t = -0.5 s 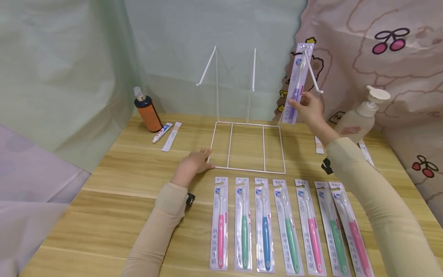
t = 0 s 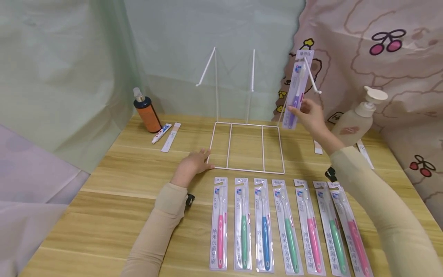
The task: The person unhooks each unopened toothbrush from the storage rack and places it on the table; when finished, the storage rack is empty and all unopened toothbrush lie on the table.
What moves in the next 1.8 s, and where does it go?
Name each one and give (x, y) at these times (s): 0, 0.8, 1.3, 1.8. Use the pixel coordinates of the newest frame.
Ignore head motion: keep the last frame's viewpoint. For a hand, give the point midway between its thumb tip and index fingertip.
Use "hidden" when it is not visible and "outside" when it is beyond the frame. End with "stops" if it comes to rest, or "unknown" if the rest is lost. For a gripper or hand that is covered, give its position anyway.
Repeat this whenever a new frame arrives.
packaged purple toothbrush: (298, 89) (304, 108) (309, 126) (318, 130)
right hand: (285, 104) (291, 128) (296, 150) (305, 155)

